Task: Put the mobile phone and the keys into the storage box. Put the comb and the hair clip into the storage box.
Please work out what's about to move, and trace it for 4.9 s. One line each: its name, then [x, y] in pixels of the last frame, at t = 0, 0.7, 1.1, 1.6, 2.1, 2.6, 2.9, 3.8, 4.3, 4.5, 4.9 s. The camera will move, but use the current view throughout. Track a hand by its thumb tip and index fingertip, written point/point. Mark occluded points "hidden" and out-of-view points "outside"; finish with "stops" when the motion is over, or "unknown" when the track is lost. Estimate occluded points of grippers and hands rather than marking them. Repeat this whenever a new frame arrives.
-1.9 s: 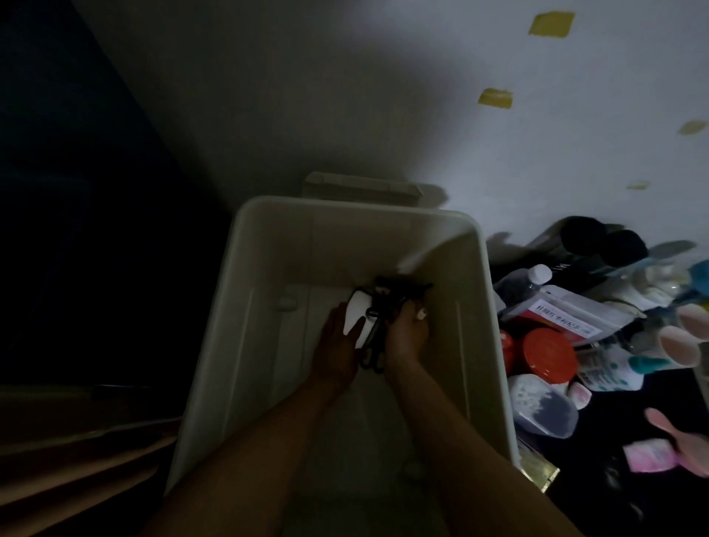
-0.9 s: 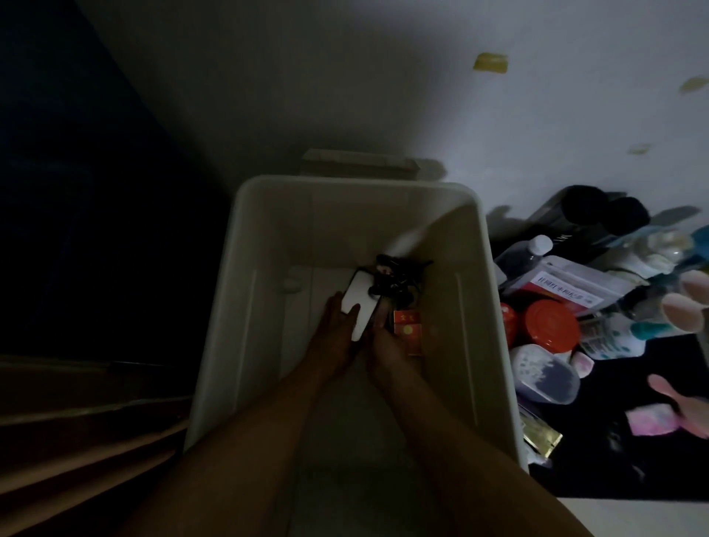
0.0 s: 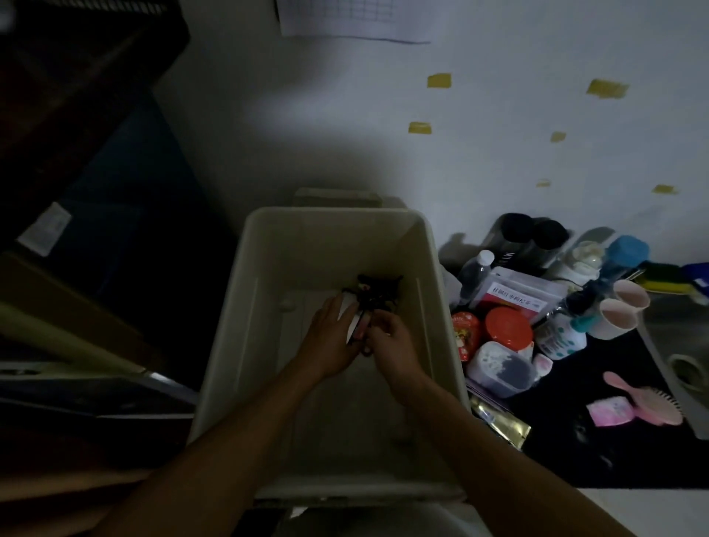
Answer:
gold cosmetic tube: [501, 421] [501, 421] [501, 421] [501, 421] [501, 421] [494, 419] [498, 417] [472, 424] [451, 439] [453, 444] [447, 446]
left hand: [365, 335]/[355, 297] [440, 284]/[428, 257] [547, 305]/[533, 274] [547, 363]/[532, 335] [521, 419]/[508, 395] [519, 450]/[506, 428] [519, 456]/[511, 436] [489, 434]/[477, 430] [471, 445]/[459, 437] [474, 445]/[461, 438] [472, 449]/[472, 451]
right hand: [371, 330]/[368, 313] [463, 271]/[459, 252] [545, 303]/[533, 281] [562, 352]/[549, 334] [540, 414]/[532, 402] [522, 435]/[526, 428] [516, 427]/[526, 420] [508, 431]/[503, 424] [498, 451]/[491, 434] [498, 449]/[497, 439] [475, 425]/[475, 414]

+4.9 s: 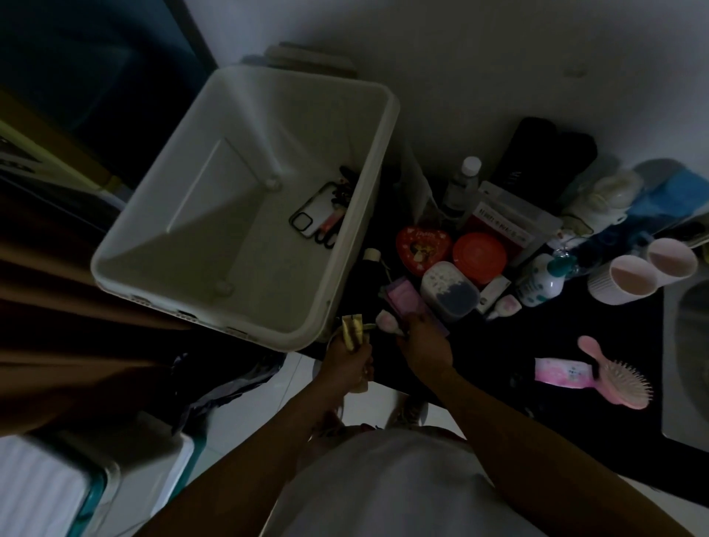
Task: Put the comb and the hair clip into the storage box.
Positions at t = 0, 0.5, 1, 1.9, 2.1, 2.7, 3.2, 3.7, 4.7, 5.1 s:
gold cosmetic tube: [353, 339] [366, 321] [403, 255] [254, 154] [251, 165] [284, 184] [299, 186] [301, 191] hidden hidden
small white and pink cosmetic pod: [388, 322] [396, 318] [429, 266] [273, 154] [267, 177] [300, 189] [315, 185] [312, 182] [312, 179] [314, 186]
small white and pink cosmetic pod: [415, 345] [422, 340] hidden hidden hidden hidden hidden hidden [321, 188] [328, 189]
left hand: [368, 346]/[369, 348] [387, 310]/[392, 326] [437, 263]/[436, 266] [263, 146]/[269, 152] [251, 164]/[252, 177] [287, 180]/[286, 186] [293, 182]/[295, 191] [288, 195]/[286, 196] [301, 203]/[311, 178] [306, 203]/[313, 179]
right hand: [398, 335]/[406, 328] [405, 333]/[408, 331] [443, 280]/[439, 293] [262, 160]/[272, 162] [268, 174]/[275, 179] [301, 193]/[305, 198] [314, 189]/[317, 194] [306, 193]/[307, 191] [306, 189]/[301, 190] [309, 196]/[312, 206]

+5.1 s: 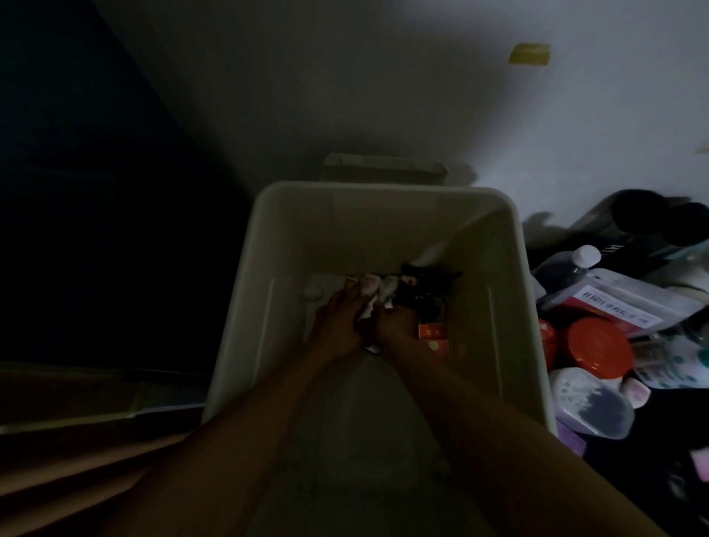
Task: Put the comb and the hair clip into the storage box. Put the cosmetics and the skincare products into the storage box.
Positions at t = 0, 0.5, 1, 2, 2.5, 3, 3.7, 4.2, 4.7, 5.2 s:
flat purple packet: [571, 438] [571, 438] [571, 438] [571, 438] [571, 438] [557, 434] [544, 425] [548, 429] [558, 446] [614, 448]
left hand: [377, 318]/[373, 284] [373, 331]/[373, 290] [392, 346]/[400, 309] [700, 392]/[707, 342] [617, 449]/[612, 408] [577, 461]/[565, 430] [545, 431]/[521, 391] [547, 434]/[528, 402] [559, 465]/[557, 428] [620, 465]/[614, 427]
right hand: [375, 306]/[375, 313] [376, 324]/[369, 326] [423, 339]/[408, 326] [689, 371]/[664, 361] [652, 433]/[643, 428] [622, 466]/[614, 467] [596, 481]/[579, 469] [599, 483]/[581, 470] [613, 479]/[593, 449] [645, 471]/[641, 435]

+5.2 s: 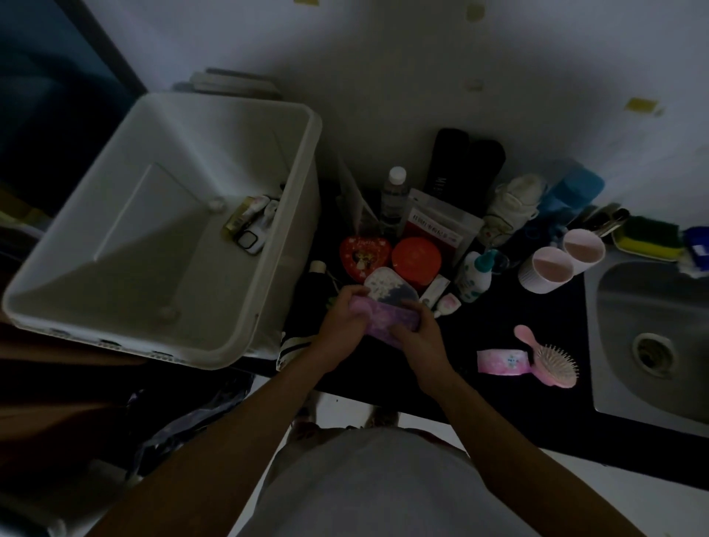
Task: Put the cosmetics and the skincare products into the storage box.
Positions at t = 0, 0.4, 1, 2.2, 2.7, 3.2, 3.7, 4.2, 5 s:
flat purple packet: [384, 319] [398, 270] [319, 181] [213, 225] [207, 236] stops
left hand: [365, 316]/[371, 292] [378, 271]/[382, 251] [282, 179]/[279, 156] [188, 224]/[196, 232] [208, 263]/[200, 242] [196, 275]/[199, 256] [196, 267]/[205, 262] [186, 228]/[195, 208] [324, 197]/[326, 171]
right hand: [392, 329]/[398, 305] [405, 268]/[413, 253] [320, 178]/[327, 150] [204, 213]/[209, 224] [201, 219]/[203, 235] [198, 237]/[202, 242] [199, 243]/[199, 233] [197, 203]/[177, 195] [348, 204]/[339, 184]

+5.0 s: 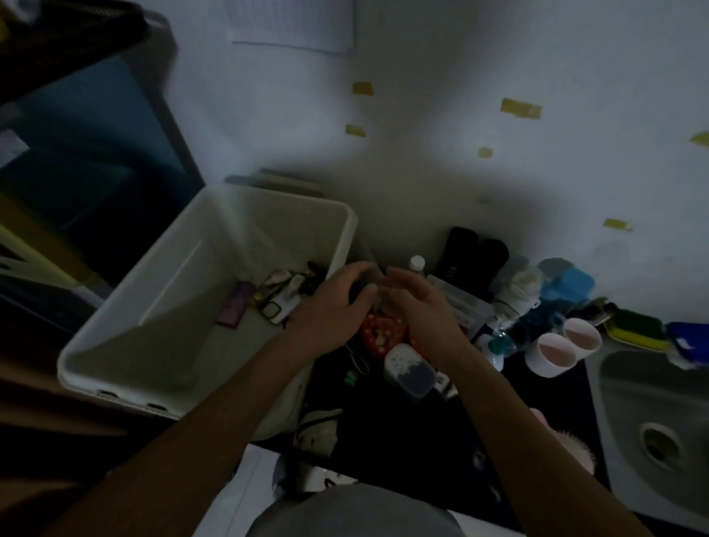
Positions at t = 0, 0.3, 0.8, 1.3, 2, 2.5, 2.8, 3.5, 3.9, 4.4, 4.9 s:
small white and pink cosmetic pod: [463, 383] [463, 383] [463, 383] [463, 383] [463, 383] [446, 394] [457, 394] [415, 350] [391, 368] [394, 383] [378, 375]
slim white cosmetic box: [444, 383] [444, 383] [444, 383] [444, 383] [444, 383] [444, 383] [444, 383] [448, 371] [450, 369] [455, 379] [407, 377]
left hand: [374, 284]/[373, 261] [404, 336]/[408, 315] [359, 409]/[349, 387] [388, 395]/[383, 374] [400, 380]/[403, 360] [437, 395]/[438, 377] [440, 393]/[441, 372] [424, 346]/[423, 341] [403, 367]/[401, 362] [410, 382]/[410, 389] [396, 367]/[400, 376]
right hand: [390, 289]/[384, 273] [410, 330]/[400, 319] [390, 388]/[379, 372] [411, 381]/[412, 360] [426, 384]/[427, 370] [451, 395]/[450, 385] [466, 394]/[462, 400] [459, 384]/[444, 366] [442, 404]/[430, 381] [466, 397]/[473, 395] [422, 383]/[424, 371]

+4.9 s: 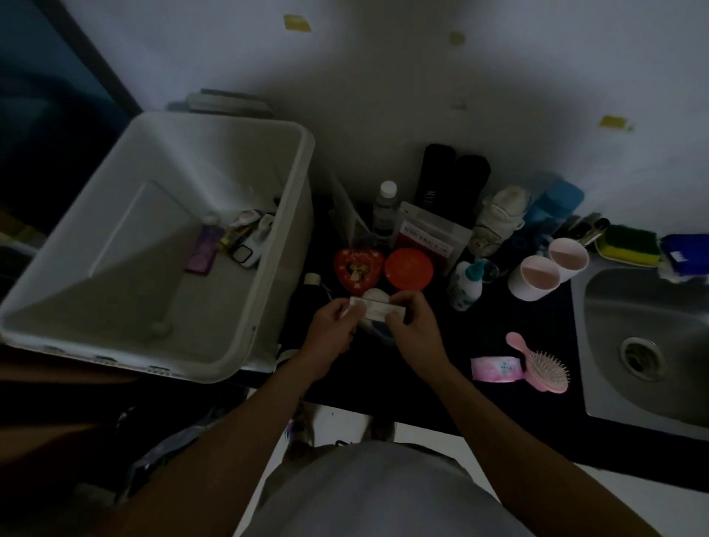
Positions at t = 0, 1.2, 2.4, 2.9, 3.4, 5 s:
small white and pink cosmetic pod: [346, 311] [283, 356] [304, 333] [286, 250] [158, 234] [212, 200]
slim white cosmetic box: [377, 311] [298, 335] [327, 309] [324, 220] [184, 210] [235, 202]
small green jar: hidden hidden [353, 323] [378, 240] [226, 191] [259, 203]
left hand: [362, 302]/[366, 310] [293, 348]/[292, 349] [315, 322]/[321, 322] [301, 235]/[312, 236] [172, 227]/[185, 226] [211, 203]/[222, 206]
right hand: [389, 315]/[390, 303] [326, 347]/[323, 330] [346, 337]/[345, 314] [371, 241]/[369, 227] [204, 190]/[203, 186] [247, 195]/[259, 204]

